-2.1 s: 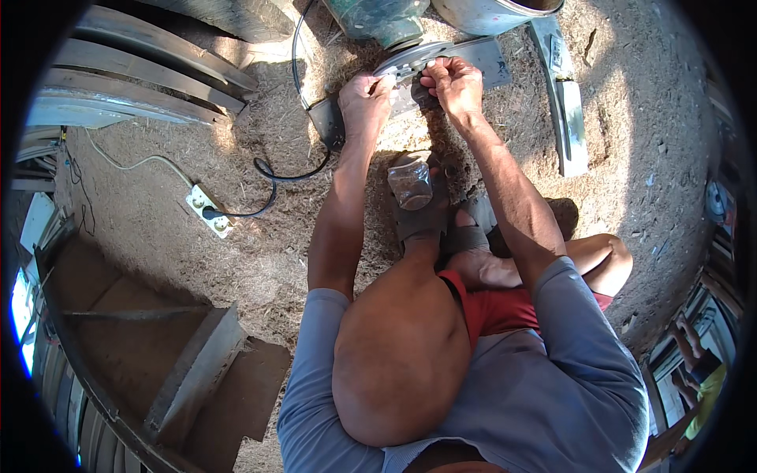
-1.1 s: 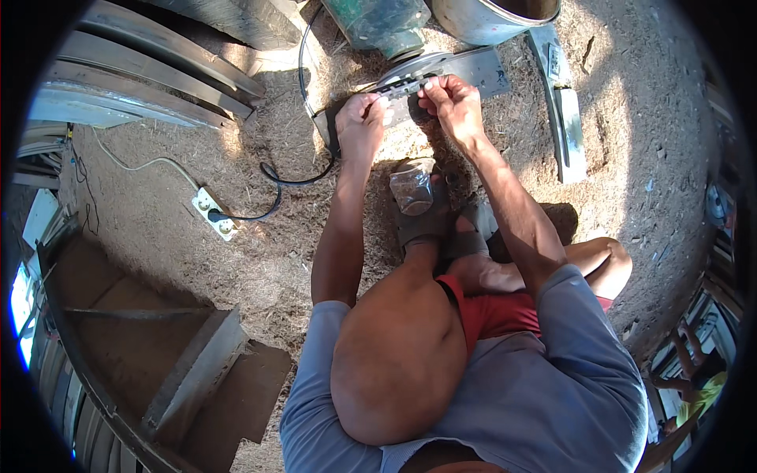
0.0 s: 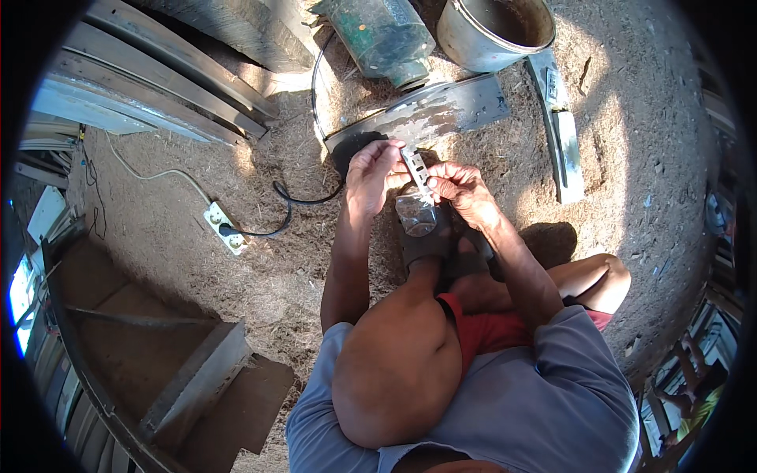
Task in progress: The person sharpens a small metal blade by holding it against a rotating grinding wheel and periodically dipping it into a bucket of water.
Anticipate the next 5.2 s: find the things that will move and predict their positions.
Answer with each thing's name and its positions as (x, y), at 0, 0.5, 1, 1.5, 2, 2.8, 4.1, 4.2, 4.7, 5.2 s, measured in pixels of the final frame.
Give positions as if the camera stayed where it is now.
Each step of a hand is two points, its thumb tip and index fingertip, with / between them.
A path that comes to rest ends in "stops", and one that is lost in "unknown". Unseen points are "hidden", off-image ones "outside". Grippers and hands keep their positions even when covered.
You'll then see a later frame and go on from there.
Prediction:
small slotted metal blade: (419, 171) (418, 175) (407, 185) (406, 184) (405, 177) (405, 181) (415, 165) (419, 163) (498, 103) (487, 35)
left hand: (391, 148)/(401, 145) (386, 149)/(405, 147) (391, 174)/(410, 165) (386, 181)/(405, 166) (405, 192)/(421, 171) (394, 183)/(417, 173) (421, 184)/(415, 158) (426, 192)/(419, 159) (406, 197)/(411, 181) (378, 215)/(382, 190)
right hand: (430, 182)/(424, 180) (434, 188)/(426, 185) (430, 197)/(416, 194) (425, 195)/(413, 191) (425, 191)/(413, 181) (425, 191)/(413, 185) (427, 187)/(424, 187) (429, 184)/(426, 182) (509, 122)/(499, 100) (478, 25)/(482, 25)

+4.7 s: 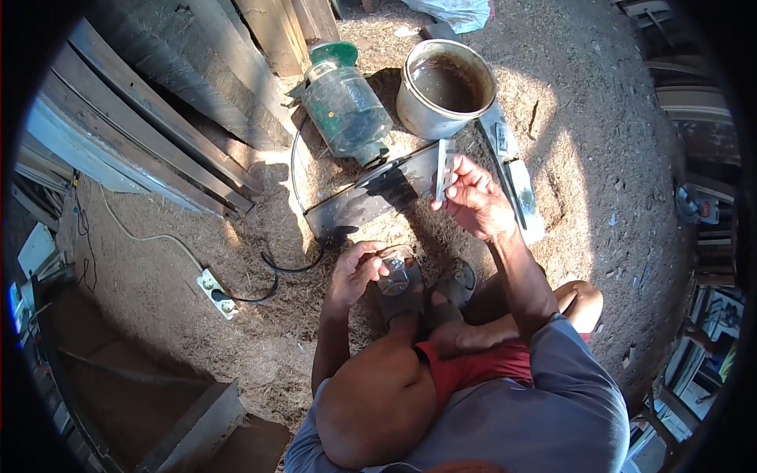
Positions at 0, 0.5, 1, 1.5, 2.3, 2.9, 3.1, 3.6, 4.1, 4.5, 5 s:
small slotted metal blade: (444, 171) (437, 106) (432, 72) (366, 147) (417, 159) (375, 234) (373, 229) (358, 242) (339, 241) stops
left hand: (377, 261)/(381, 246) (355, 279)/(357, 257) (355, 279)/(354, 261) (389, 388)/(399, 374) (355, 288)/(359, 276) (368, 228)/(366, 232) (377, 244)/(371, 232) (379, 269)/(353, 217) (348, 249)/(336, 228) (346, 246)/(338, 230) (353, 266)/(329, 222)
right hand: (453, 187)/(444, 169) (431, 95)/(435, 94) (439, 87)/(442, 84) (390, 145)/(385, 140) (419, 164)/(421, 169) (388, 245)/(389, 245) (386, 242)/(387, 244) (374, 247)/(367, 243) (354, 238)/(352, 249) (353, 237)/(350, 249) (357, 248)/(348, 248)

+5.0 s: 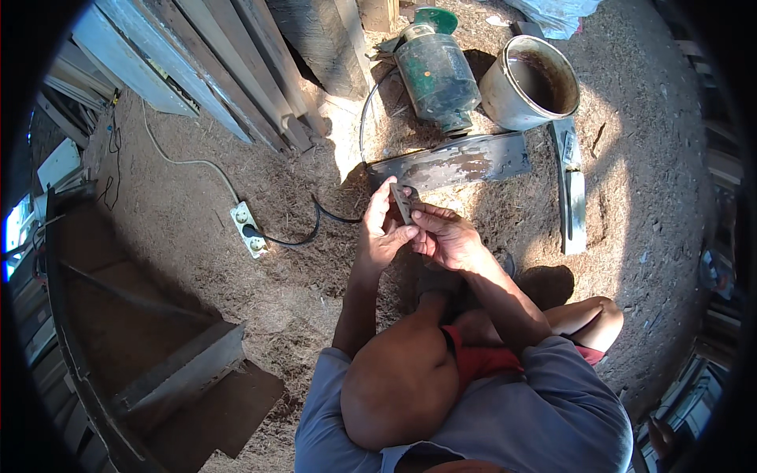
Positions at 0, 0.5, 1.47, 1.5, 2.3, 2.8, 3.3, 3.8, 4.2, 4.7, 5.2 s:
small slotted metal blade: (402, 205) (400, 214) (443, 185) (445, 183) (440, 154) (441, 153) (441, 154) (438, 154) (438, 153) (442, 152) (444, 151)
left hand: (414, 227)/(395, 178) (392, 222)/(420, 206) (423, 195)/(422, 189) (423, 192)/(423, 186) (419, 160)/(414, 158) (418, 160)/(413, 156) (422, 160)/(418, 156) (416, 160)/(415, 156) (416, 160)/(416, 159) (419, 158)/(418, 155) (424, 158)/(421, 155)
right hand: (418, 211)/(408, 208) (416, 223)/(406, 221) (466, 185)/(464, 191) (467, 182)/(465, 189) (457, 153)/(456, 156) (458, 151)/(456, 154) (461, 149)/(460, 151) (456, 151)/(455, 153) (456, 151)/(454, 152) (460, 149)/(459, 150) (464, 146)/(462, 150)

